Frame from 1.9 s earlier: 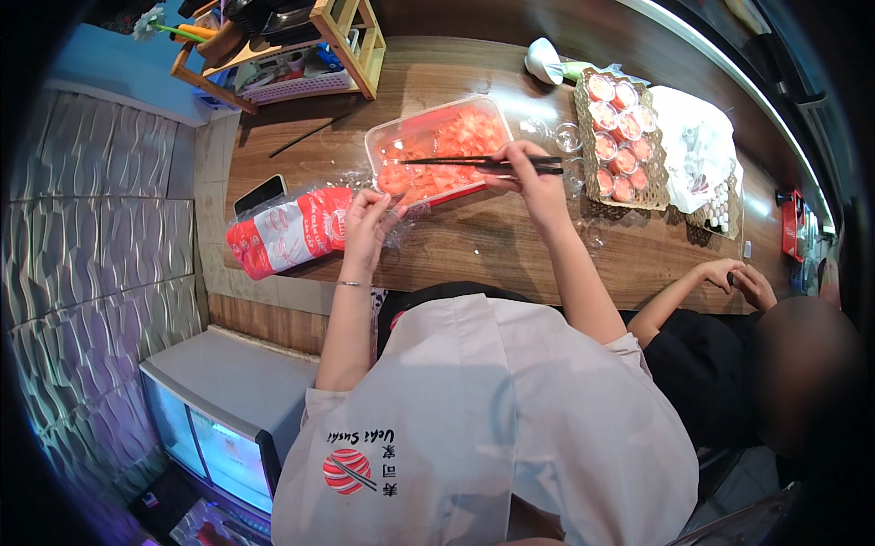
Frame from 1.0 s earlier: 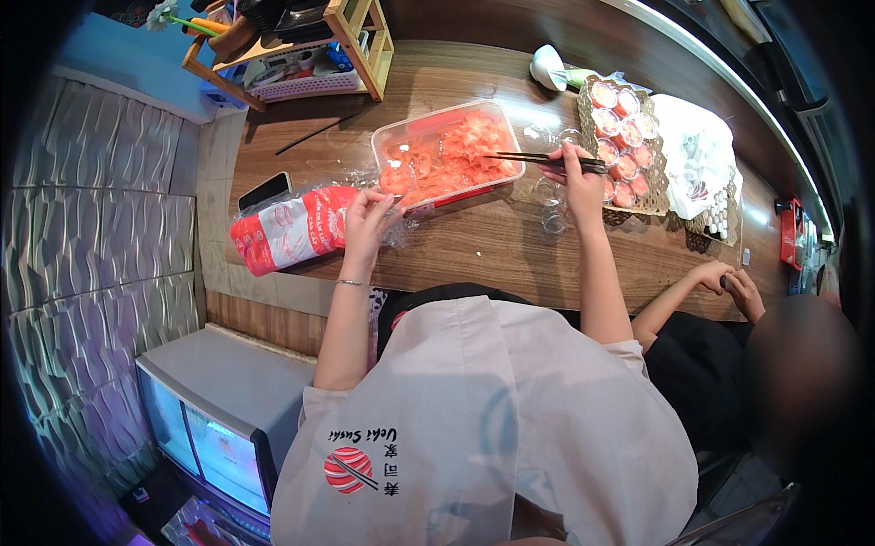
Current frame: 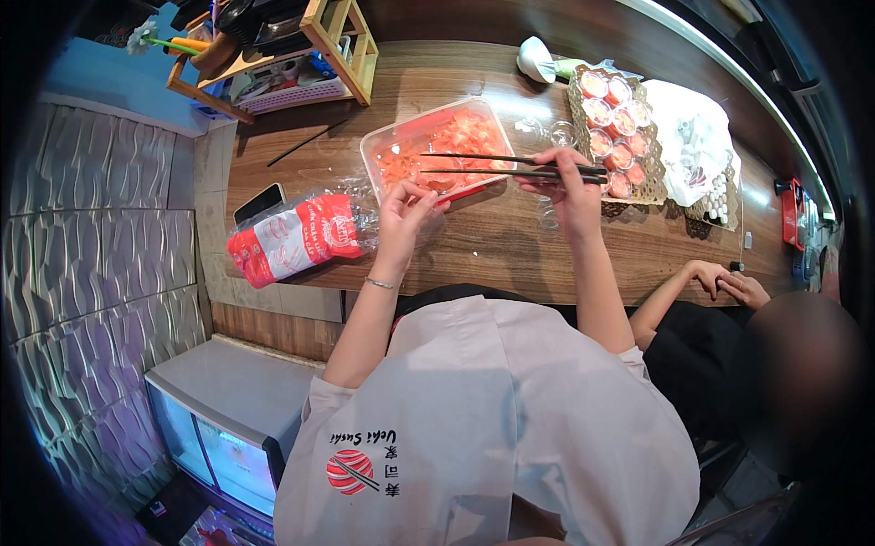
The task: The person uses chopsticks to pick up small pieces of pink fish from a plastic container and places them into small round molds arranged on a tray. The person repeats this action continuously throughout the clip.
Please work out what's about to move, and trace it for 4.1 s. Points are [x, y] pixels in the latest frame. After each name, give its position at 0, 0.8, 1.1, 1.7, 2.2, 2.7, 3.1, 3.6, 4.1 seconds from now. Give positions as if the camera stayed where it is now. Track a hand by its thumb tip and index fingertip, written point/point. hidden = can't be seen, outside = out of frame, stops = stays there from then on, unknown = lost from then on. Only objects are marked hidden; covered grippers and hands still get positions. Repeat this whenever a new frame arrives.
pair of black chopsticks: [514, 167] [525, 171] [537, 169] [556, 173] [526, 200] [538, 198] [539, 201] [540, 198] [532, 201]
small clear lidded cup: [433, 179] [449, 184] [444, 194] [458, 209] [468, 253] [471, 265] [476, 275] stops
left hand: [431, 194]/[424, 198] [431, 204]/[425, 209] [424, 209]/[416, 215] [438, 225]/[430, 228] [442, 257]/[433, 254] [445, 264]/[435, 260] [451, 279]/[438, 269] [451, 279]/[441, 267] [455, 276]/[445, 267]
right hand: [564, 153]/[541, 161] [573, 149]/[552, 160] [582, 141]/[563, 155] [596, 140]/[579, 159] [552, 148]/[542, 171] [562, 143]/[559, 173] [557, 147]/[554, 176] [555, 141]/[559, 173] [548, 147]/[550, 180]

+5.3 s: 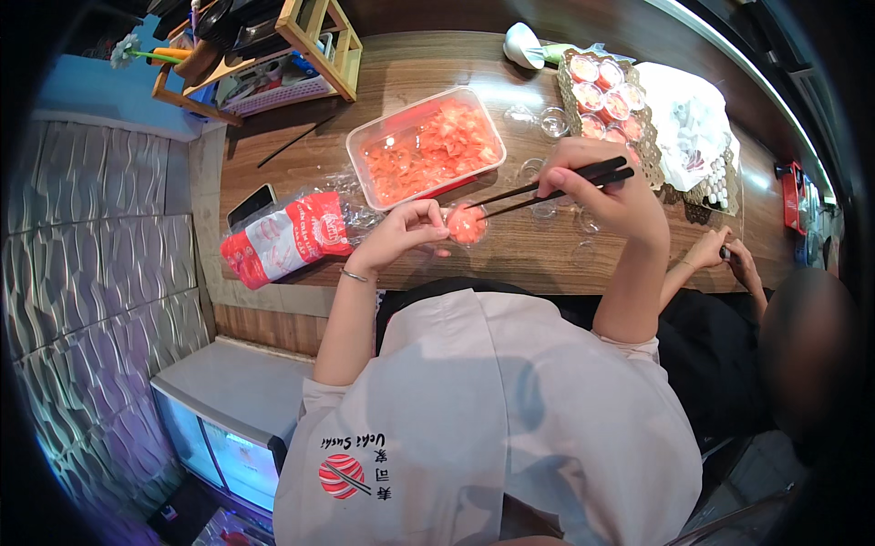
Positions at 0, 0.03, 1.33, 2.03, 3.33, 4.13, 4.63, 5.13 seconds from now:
pair of black chopsticks: [550, 190] [551, 192] [501, 188] [519, 201] [497, 189] [507, 188] [629, 167] [634, 205]
small clear lidded cup: [466, 224] [465, 220] [475, 215] [472, 200] [445, 186] [473, 191] [625, 171] [614, 178]
small clear lidded cup: hidden hidden hidden hidden hidden [547, 171] [547, 171] [568, 162]
left hand: [446, 233]/[436, 233] [445, 229]/[436, 230] [455, 230]/[446, 227] [459, 205]/[456, 160] [425, 164]/[439, 155] [465, 177]/[473, 165] [558, 165]/[555, 134] [545, 156]/[552, 152]
right hand: [550, 178]/[552, 187] [549, 181]/[551, 187] [488, 192]/[484, 199] [483, 177]/[479, 184] [454, 208]/[456, 166] [489, 191]/[495, 181] [617, 165]/[623, 172] [609, 172]/[616, 178]

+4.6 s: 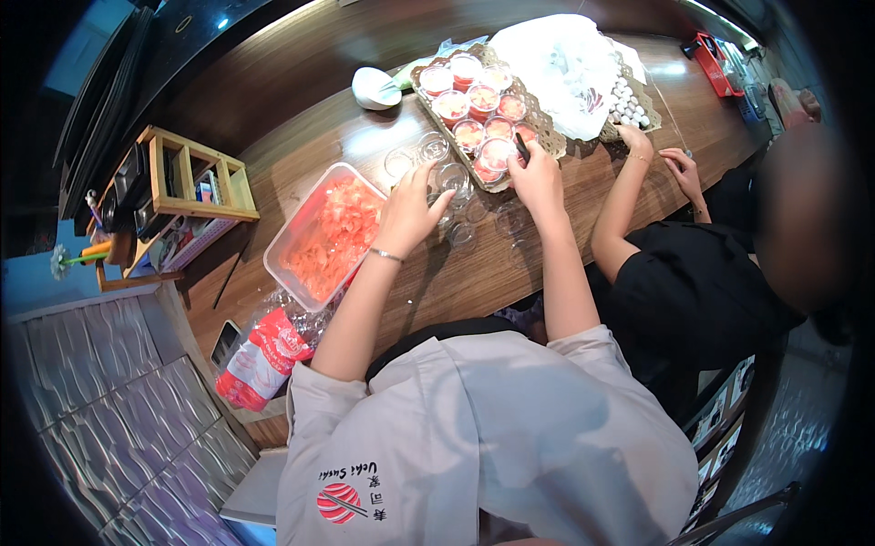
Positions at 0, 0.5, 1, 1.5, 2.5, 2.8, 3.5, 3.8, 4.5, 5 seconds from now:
pair of black chopsticks: [524, 150] [550, 180] [403, 252] [389, 233] [399, 210] [414, 197] [355, 234] [331, 248] [348, 232] [352, 242]
small clear lidded cup: [448, 180] [447, 198] [389, 268] [347, 281] [268, 316] [279, 313] [280, 301] [286, 297] [293, 297] [291, 303]
left hand: [449, 192]/[434, 163] [432, 193]/[438, 183] [392, 273]/[395, 258] [343, 311]/[340, 303] [260, 336]/[252, 325] [249, 332]/[251, 321] [248, 326]/[256, 297] [254, 322]/[264, 293] [269, 312]/[275, 289] [268, 317]/[275, 295]
right hand: [510, 156]/[521, 158] [511, 162]/[522, 163] [390, 267]/[400, 249] [371, 234]/[368, 232] [385, 213]/[388, 206] [404, 188]/[401, 193] [343, 240]/[341, 234] [319, 265]/[319, 255] [340, 244]/[339, 236] [348, 260]/[348, 250]

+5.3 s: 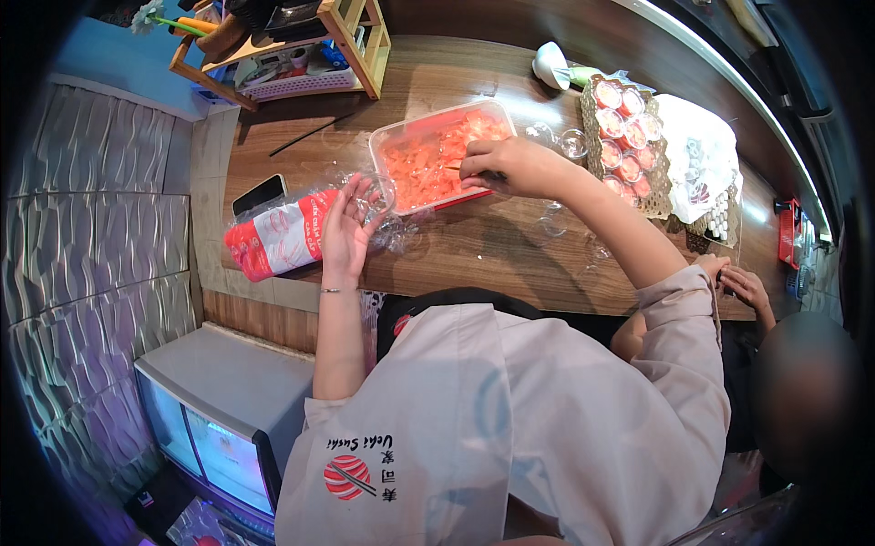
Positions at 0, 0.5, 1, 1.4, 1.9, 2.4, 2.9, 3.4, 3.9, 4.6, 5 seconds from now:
pair of black chopsticks: [479, 173] [491, 147] [535, 154] [559, 160] [579, 160] [528, 177] [555, 175] [532, 177] [525, 191] [462, 217] [505, 177]
small clear lidded cup: [373, 194] [373, 195] [392, 186] [409, 176] [450, 163] [459, 162] [457, 164] [452, 172] [419, 167] [411, 165] [352, 173]
left hand: [340, 194]/[358, 178] [340, 197]/[357, 181] [357, 188]/[367, 168] [372, 174]/[387, 158] [413, 156]/[424, 146] [428, 157]/[443, 141] [418, 158]/[435, 139] [412, 165]/[430, 144] [380, 181]/[393, 157] [368, 184]/[377, 156] [316, 196]/[325, 171]
right hand: [471, 188]/[467, 178] [487, 128]/[490, 144] [551, 138]/[536, 148] [567, 150]/[557, 158] [606, 152]/[582, 164] [538, 172]/[533, 181] [577, 169]/[562, 180] [573, 160]/[556, 176] [537, 196]/[530, 202] [463, 252]/[466, 240] [514, 175]/[502, 177]

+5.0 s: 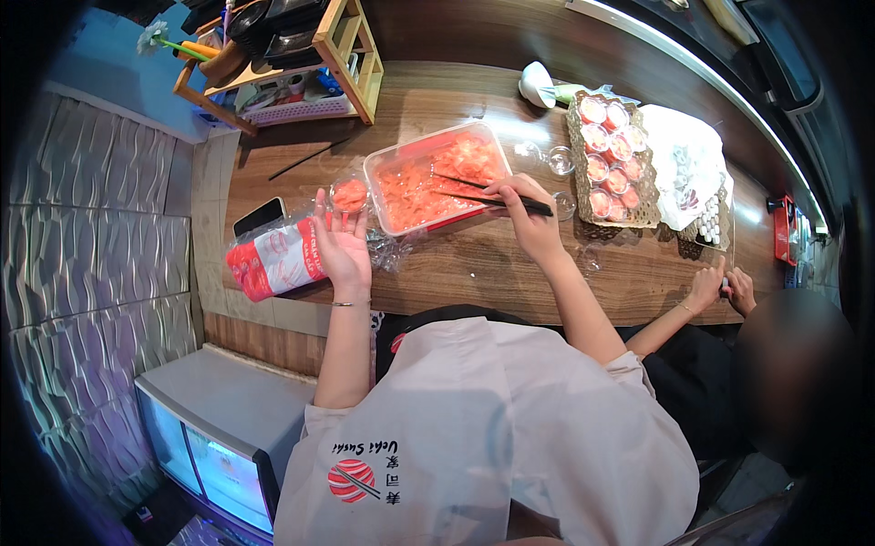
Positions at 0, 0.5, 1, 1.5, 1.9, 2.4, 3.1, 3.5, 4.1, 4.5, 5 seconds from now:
pair of black chopsticks: [492, 195] [471, 199] [468, 200] [462, 194] [463, 194] [531, 176] [536, 188] [523, 208] [536, 211] [529, 200] [521, 209]
small clear lidded cup: [349, 195] [330, 211] [340, 201] [334, 209] [330, 212] [356, 201] [425, 194] [431, 198] [445, 206] [449, 210] [447, 214]
left hand: [315, 216]/[322, 193] [298, 233]/[311, 208] [306, 223]/[323, 200] [300, 232]/[317, 208] [297, 234]/[314, 209] [319, 218]/[340, 195] [384, 203]/[406, 186] [388, 201]/[412, 183] [404, 205]/[431, 194] stops
right hand: [501, 193]/[490, 195] [475, 185]/[471, 199] [471, 187]/[468, 201] [465, 179]/[460, 193] [466, 181]/[463, 193] [557, 162]/[540, 177] [581, 175]/[556, 192] [557, 200]/[535, 213] [566, 199]/[549, 213] [579, 179]/[559, 198] [562, 190]/[546, 205]

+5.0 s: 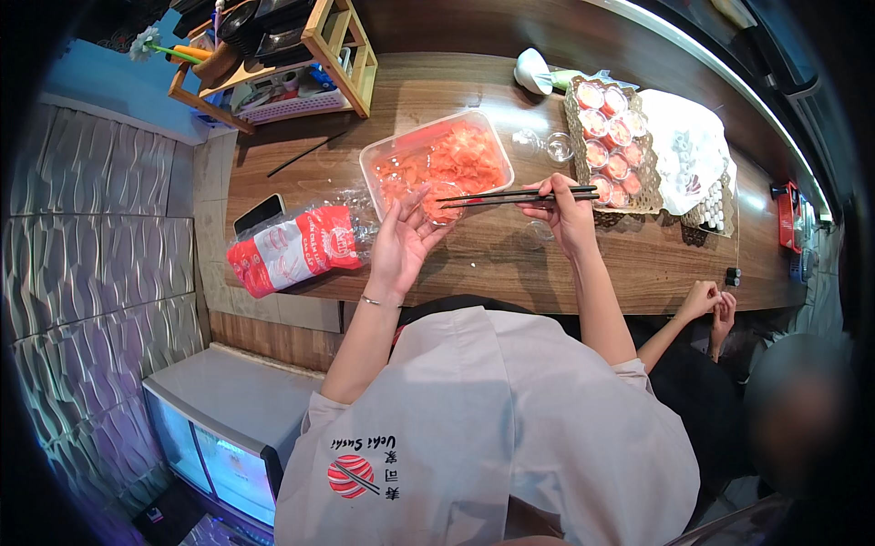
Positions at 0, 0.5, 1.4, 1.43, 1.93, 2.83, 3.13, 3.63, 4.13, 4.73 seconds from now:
pair of black chopsticks: [518, 197] [524, 198] [539, 198] [535, 199] [321, 238] [496, 235] [555, 237] [554, 228] [564, 217] [572, 209]
small clear lidded cup: [443, 203] [446, 205] [459, 217] [454, 223] [313, 343] [424, 224] [495, 215] [505, 200] [536, 198] [547, 194]
left hand: [397, 200]/[426, 187] [396, 196]/[429, 185] [387, 200]/[452, 187] [381, 208]/[442, 192] [295, 355]/[294, 335] [430, 230]/[415, 188] [498, 219]/[493, 182] [510, 191]/[511, 171] [528, 186]/[531, 173] [545, 179]/[547, 172]
right hand: [559, 176]/[544, 192] [563, 170]/[550, 191] [579, 183]/[561, 193] [572, 179]/[555, 189] [324, 176]/[335, 193] [447, 225]/[449, 206] [515, 216]/[521, 210] [523, 207]/[530, 208] [537, 203]/[549, 207] [545, 205]/[566, 201]

